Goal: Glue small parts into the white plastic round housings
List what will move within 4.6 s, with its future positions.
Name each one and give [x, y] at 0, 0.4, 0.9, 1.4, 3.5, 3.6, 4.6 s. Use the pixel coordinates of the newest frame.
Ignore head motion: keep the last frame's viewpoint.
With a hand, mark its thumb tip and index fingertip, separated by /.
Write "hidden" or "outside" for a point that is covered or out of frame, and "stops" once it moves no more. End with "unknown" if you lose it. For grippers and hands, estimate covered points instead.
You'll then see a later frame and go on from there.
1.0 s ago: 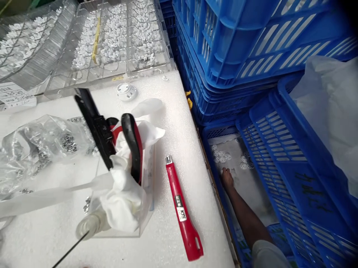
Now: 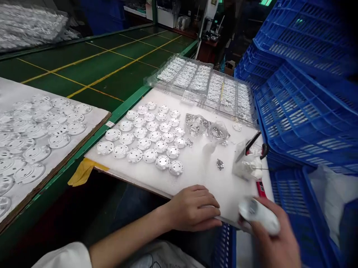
white round plastic housing: hidden [196, 171] [207, 176] [206, 175] [187, 194] [179, 183] [184, 169]
white round plastic housing: hidden [193, 170] [203, 174] [202, 173] [208, 170] stops
white round plastic housing: hidden [198, 172] [209, 177] [207, 176] hidden [215, 177] [216, 174]
left hand: [222, 224]/[217, 215] [176, 180]/[183, 181] [182, 174]/[186, 168] [184, 176]/[187, 166] [185, 188]/[185, 192] [182, 181]/[181, 180] [178, 171]/[182, 166]

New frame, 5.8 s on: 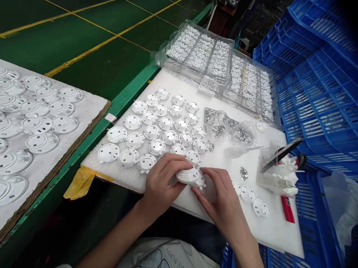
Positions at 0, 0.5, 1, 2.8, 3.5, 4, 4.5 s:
white round plastic housing: [188, 175] [191, 180] [188, 182] [149, 179] [149, 172] stops
left hand: [193, 172]/[192, 169] [193, 174]/[195, 176] [189, 178]/[187, 181] [142, 176]/[141, 173] [144, 165]/[146, 165] [147, 164]/[147, 166] [147, 168]/[146, 169]
right hand: [195, 185]/[199, 169] [198, 191]/[206, 172] [224, 177]/[220, 159] [207, 64]/[208, 67] [205, 65]/[208, 68] [203, 62]/[207, 67] unknown

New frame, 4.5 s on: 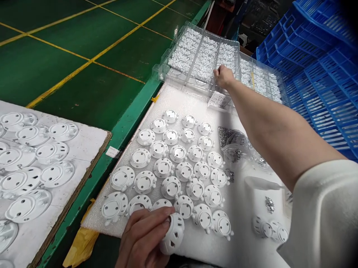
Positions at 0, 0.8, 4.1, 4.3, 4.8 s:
handful of small white parts: hidden [219, 74] hidden hidden [216, 175]
left hand: [167, 224]/[167, 227] [162, 231]/[161, 234] [178, 221]/[174, 226] [179, 219]/[177, 227] [179, 216]/[176, 226]

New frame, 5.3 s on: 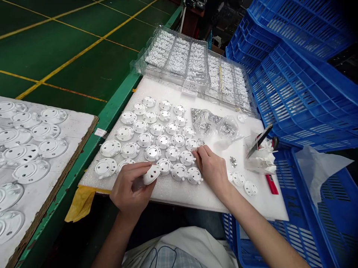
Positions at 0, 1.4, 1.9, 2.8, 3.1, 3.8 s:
white round plastic housing: [226, 174] [226, 174] [226, 174] [224, 178] [223, 180] [225, 184]
handful of small white parts: hidden [199, 155] [200, 163] stops
translucent glue bottle: [222, 144] [222, 144] [222, 144] [222, 144] [222, 144] [216, 148]

